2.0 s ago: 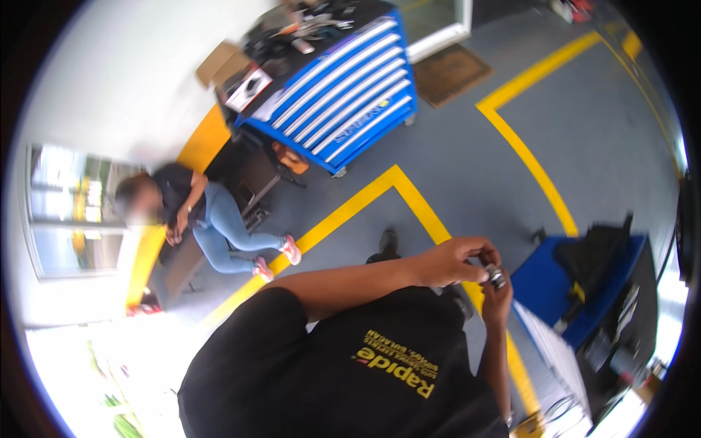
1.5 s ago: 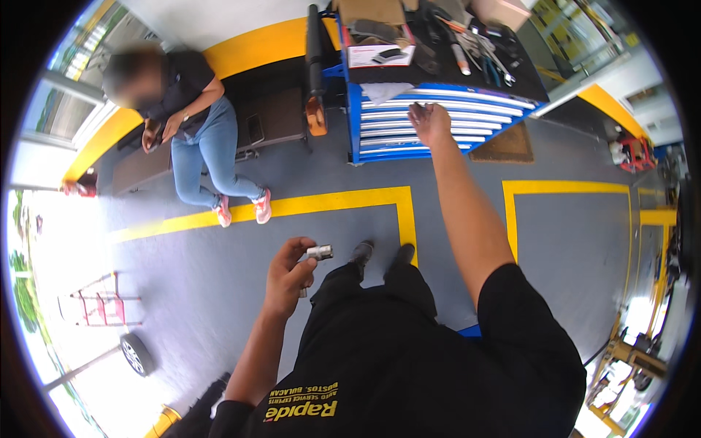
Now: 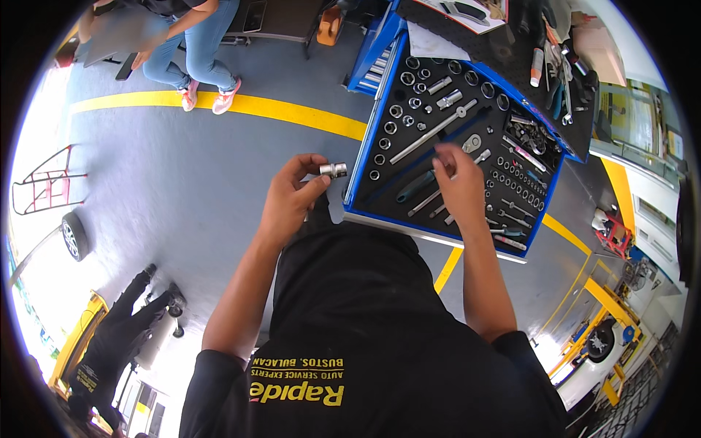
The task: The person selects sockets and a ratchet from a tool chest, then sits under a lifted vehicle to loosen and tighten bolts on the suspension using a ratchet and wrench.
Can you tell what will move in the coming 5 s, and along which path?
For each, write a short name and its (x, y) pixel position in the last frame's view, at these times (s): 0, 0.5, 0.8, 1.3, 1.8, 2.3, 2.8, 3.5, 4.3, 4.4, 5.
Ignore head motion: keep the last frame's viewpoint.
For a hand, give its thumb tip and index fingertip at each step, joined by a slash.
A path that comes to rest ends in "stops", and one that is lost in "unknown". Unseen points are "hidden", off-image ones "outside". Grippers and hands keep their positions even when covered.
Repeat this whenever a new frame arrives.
chrome socket: (333, 170) (333, 170) (343, 161) (365, 159) (370, 161) (353, 174) (280, 189) (241, 320) (348, 390) (362, 393) (406, 404)
chrome socket: (395, 111) (380, 112) (381, 111) (440, 125) (420, 122) (395, 113) hidden hidden hidden hidden hidden
blue tool drawer with socket set: (451, 151) (451, 151) (451, 151) (451, 151) (451, 151) (451, 151) (455, 152) (379, 116) hidden hidden hidden
left hand: (326, 177)/(323, 164) (325, 180)/(323, 165) (335, 169)/(335, 154) (358, 166)/(355, 149) (362, 168)/(360, 154) (346, 184)/(341, 169) (279, 198)/(273, 183) (244, 330)/(239, 317) (354, 393)/(348, 387) (368, 396)/(362, 391) (409, 405)/(409, 401)
right hand: (436, 163)/(440, 149) (407, 118)/(405, 106) (429, 126)/(426, 108) (445, 133)/(444, 128) (425, 129)/(426, 115) (399, 116)/(401, 105) (354, 213)/(344, 203) (371, 126)/(372, 113) (314, 327)/(310, 322) (327, 358)/(326, 353) (369, 393)/(368, 377)

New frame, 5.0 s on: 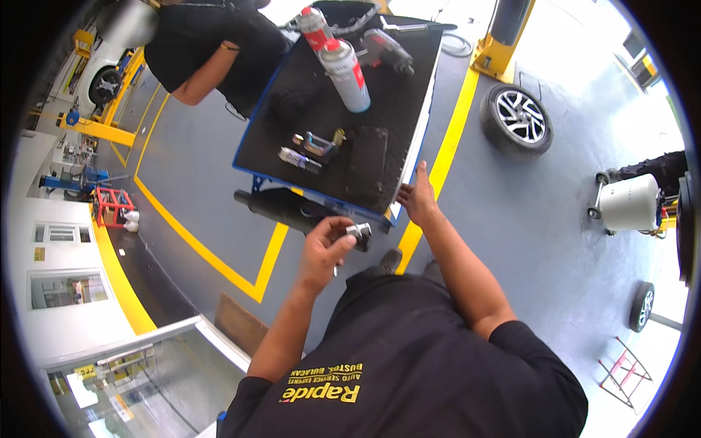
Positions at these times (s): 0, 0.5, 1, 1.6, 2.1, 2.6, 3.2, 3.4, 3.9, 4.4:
chrome socket: (359, 231) (426, 223) (435, 211) (437, 202) stops
chrome socket: (335, 270) hidden hidden hidden hidden hidden hidden hidden (412, 223) (430, 217)
blue tool drawer with socket set: (418, 137) (464, 156) (473, 169) (468, 169) (466, 170) (465, 172) (463, 173) (464, 172) (466, 163) (466, 163)
left hand: (353, 238)/(350, 224) (421, 229)/(413, 221) (432, 220)/(424, 211) (432, 212)/(425, 200) (431, 213)/(431, 201) (428, 215)/(430, 201) (432, 210)/(427, 195) (416, 213)/(410, 202) (405, 212)/(420, 213) (431, 218)/(427, 205)
right hand: (422, 161)/(414, 171) (498, 197)/(492, 197) (529, 212)/(516, 210) (530, 215)/(517, 213) (532, 215)/(519, 216) (530, 215)/(517, 216) (533, 215)/(523, 216) (534, 213)/(524, 214) (528, 198)/(532, 189) (452, 206)/(445, 194)

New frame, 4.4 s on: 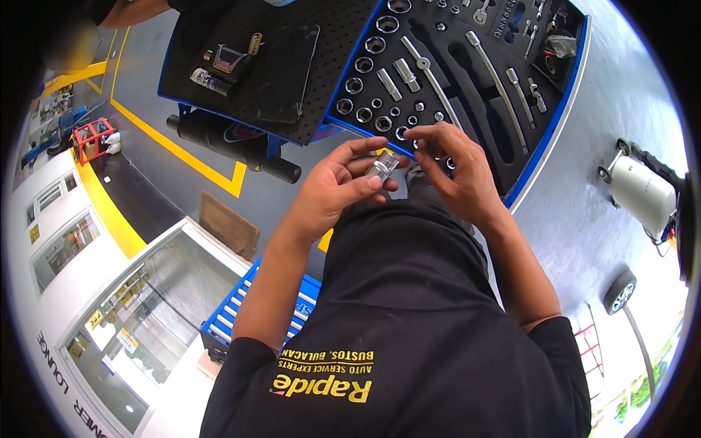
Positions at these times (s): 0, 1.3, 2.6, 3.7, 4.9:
chrome socket: (402, 132) (401, 132) (522, 161) (469, 142) (348, 162)
chrome socket: (382, 168) (483, 163) (527, 192) hidden (520, 162)
blue tool drawer with socket set: (460, 88) (460, 88) (499, 58) (515, 74) (468, 81)
left hand: (378, 173)/(384, 143) (401, 143)/(393, 124) (494, 173)/(513, 137) (457, 127)/(468, 113) (336, 163)/(338, 150)
right hand: (420, 154)/(411, 135) (488, 158)/(484, 153) (539, 175)/(523, 175) (528, 162)/(514, 163) (503, 145)/(501, 139)

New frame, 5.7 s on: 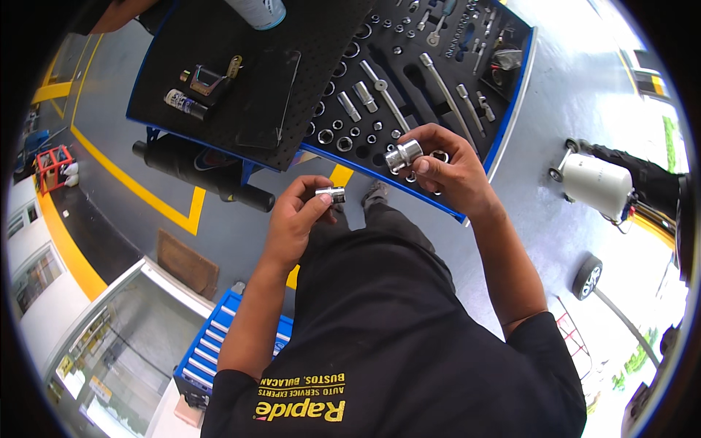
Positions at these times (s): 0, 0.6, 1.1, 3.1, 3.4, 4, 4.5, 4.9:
chrome socket: (331, 196) (333, 187) (336, 184) (207, 344) (145, 312) (83, 234) (46, 174) (46, 141)
chrome socket: (403, 154) (409, 156) (388, 155) hidden hidden hidden hidden hidden
left hand: (326, 195)/(330, 185) (327, 186)/(334, 176) (330, 185)/(334, 175) (209, 351)/(202, 335) (142, 317)/(143, 302) (81, 236)/(84, 231) (44, 175)/(48, 172) (44, 141)/(47, 141)
right hand: (416, 161)/(401, 143) (415, 134)/(413, 159) (379, 161)/(396, 156) (477, 183)/(470, 184) (358, 229)/(360, 225) (105, 144)/(113, 139) (134, 107)/(141, 102) (113, 61)/(115, 60)

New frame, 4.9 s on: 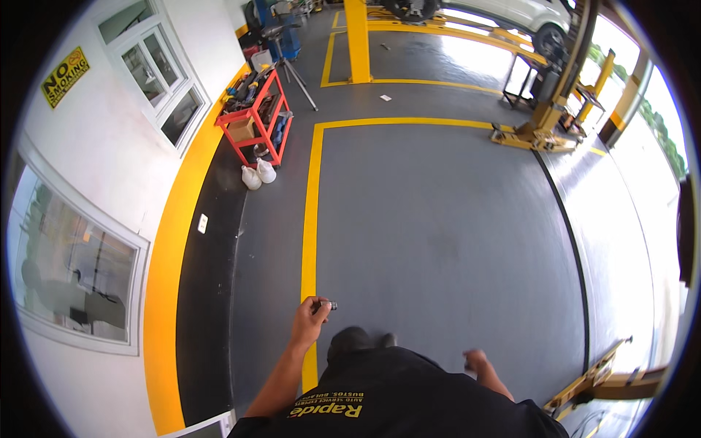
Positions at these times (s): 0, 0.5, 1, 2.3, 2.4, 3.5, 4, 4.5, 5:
chrome socket: (328, 306) (325, 117) (324, 63) (306, 21) (304, 20) (303, 10) (305, 11) (327, 1) (349, 1)
left hand: (327, 304)/(326, 302) (324, 115)/(323, 118) (326, 61)/(326, 64) (306, 20)/(305, 21) (306, 19)/(305, 20) (303, 9)/(303, 10) (305, 10)/(304, 11) (328, 1)/(328, 2) (349, 0)/(350, 1)
right hand: (464, 362)/(462, 353) (441, 204)/(441, 208) (418, 113)/(418, 116) (339, 44)/(339, 46) (337, 43)/(337, 44) (326, 30)/(326, 32) (332, 9)/(332, 11) stops

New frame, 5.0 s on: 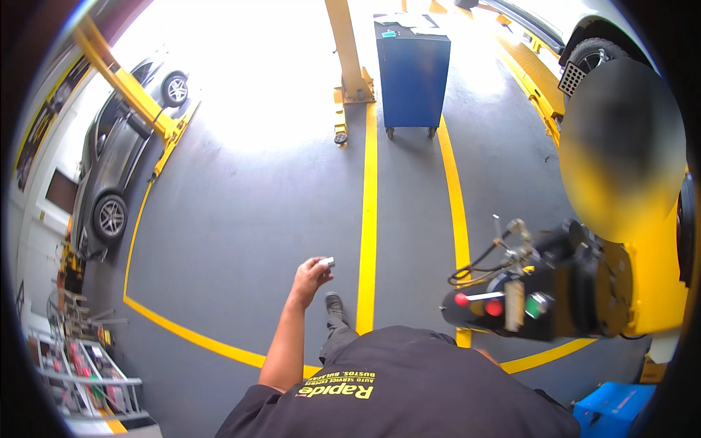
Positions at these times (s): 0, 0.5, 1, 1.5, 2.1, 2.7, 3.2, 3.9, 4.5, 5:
chrome socket: (326, 263) (320, 111) (354, 63) (352, 58) (349, 53) (341, 54) stops
blue tool drawer with socket set: hidden (379, 40) (379, 40) (381, 37) (367, 38) stops
left hand: (328, 264)/(330, 260) (315, 107)/(320, 111) (357, 60)/(359, 63) (387, 47)/(386, 51) (356, 52)/(354, 54) (348, 53)/(345, 54) stops
right hand: (467, 353)/(465, 353) (417, 267)/(416, 272) (414, 92)/(415, 97) (401, 49)/(402, 53) (380, 24)/(381, 27) (370, 28)/(370, 29) (360, 37)/(359, 37) (357, 32)/(357, 31) (357, 27)/(359, 30) (357, 37)/(357, 36)

